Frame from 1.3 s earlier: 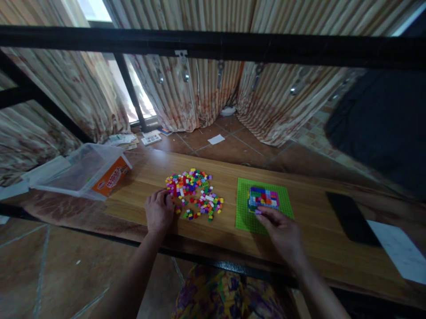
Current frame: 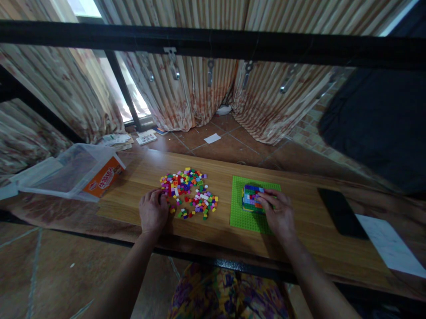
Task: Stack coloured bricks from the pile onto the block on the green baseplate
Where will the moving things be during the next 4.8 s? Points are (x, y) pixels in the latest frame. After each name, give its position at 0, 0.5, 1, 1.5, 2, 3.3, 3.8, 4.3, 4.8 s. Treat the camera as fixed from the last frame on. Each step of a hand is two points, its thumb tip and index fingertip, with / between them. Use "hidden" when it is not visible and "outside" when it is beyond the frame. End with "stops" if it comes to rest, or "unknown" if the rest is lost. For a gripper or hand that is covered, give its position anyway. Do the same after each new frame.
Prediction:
small lilac brick: (257, 196) (257, 196) (252, 196) (252, 197) (253, 196) (253, 195) (252, 192) stops
right hand: (260, 199)/(257, 196) (260, 199)/(258, 195) (259, 199)/(258, 191) (254, 201)/(252, 197) (256, 199)/(254, 199) (258, 194)/(256, 195) (257, 192)/(257, 193) stops

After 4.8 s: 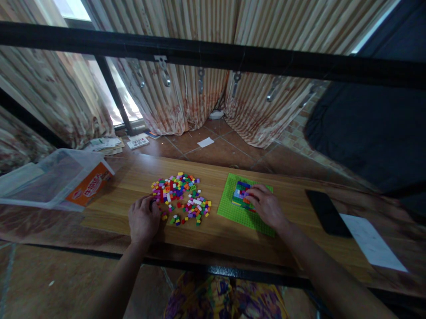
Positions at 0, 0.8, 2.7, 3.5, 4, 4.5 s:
green baseplate with multicoloured brick block: (247, 203) (245, 203) (247, 201) (248, 198) (253, 212) (254, 215)
right hand: (247, 196)/(243, 197) (245, 195)/(243, 195) (249, 195)/(242, 193) (231, 189)/(234, 178) (234, 209)/(231, 195) (209, 218)/(205, 205)

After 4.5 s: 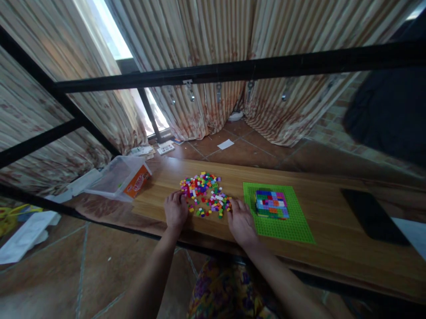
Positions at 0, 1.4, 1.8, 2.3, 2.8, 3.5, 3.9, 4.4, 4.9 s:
small purple brick: hidden hidden hidden (218, 188) (221, 194) (225, 204) (213, 202) (214, 198) (215, 195)
right hand: (231, 211)/(226, 200) (212, 226)/(207, 228) (210, 209)/(205, 209) (220, 191)/(219, 187) (216, 190)/(213, 192) (226, 206)/(221, 202) (214, 205)/(210, 203) (217, 198)/(214, 200) (212, 198)/(211, 201)

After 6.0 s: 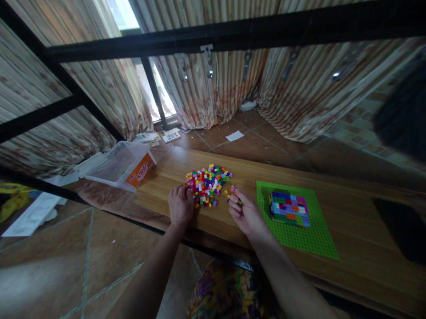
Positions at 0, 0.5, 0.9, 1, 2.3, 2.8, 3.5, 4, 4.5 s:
small purple brick: (233, 189) (238, 184) (238, 182) (239, 184) (319, 217) (283, 207) (283, 205) hidden hidden
right hand: (234, 191)/(234, 192) (240, 183)/(239, 184) (240, 185)/(238, 182) (241, 187)/(240, 184) (323, 219)/(319, 216) (287, 208)/(285, 207) (288, 204)/(284, 207) (300, 218)/(295, 212) (250, 218)/(244, 215)

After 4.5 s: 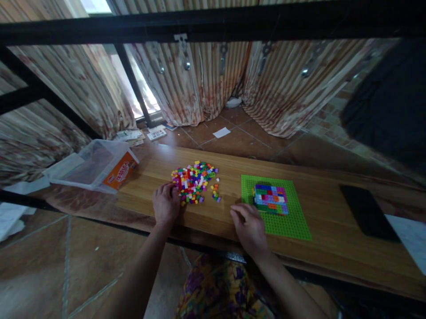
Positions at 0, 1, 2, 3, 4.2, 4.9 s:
small lilac brick: (219, 200) (254, 205) hidden (220, 198) stops
small green brick: (215, 196) (215, 196) (213, 194) (275, 204) (263, 196) (264, 197)
right hand: (234, 211)/(229, 210) (253, 209)/(251, 203) (215, 196)/(212, 196) (274, 207)/(274, 199) (265, 198)/(263, 196) (269, 204)/(263, 198)

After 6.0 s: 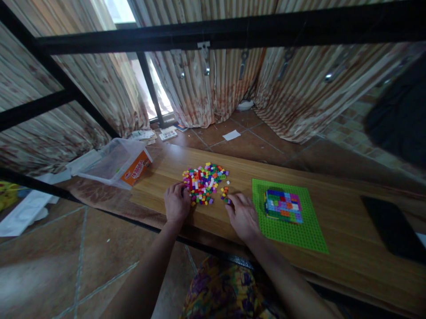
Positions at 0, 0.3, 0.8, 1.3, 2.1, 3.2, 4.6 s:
small lilac brick: (229, 201) (230, 204) (230, 210) (268, 201) (271, 200) hidden hidden
right hand: (229, 204)/(225, 198) (228, 205)/(228, 205) (231, 210)/(228, 212) (272, 202)/(269, 204) (274, 201)/(269, 206) (232, 214)/(228, 213) (268, 211)/(264, 207)

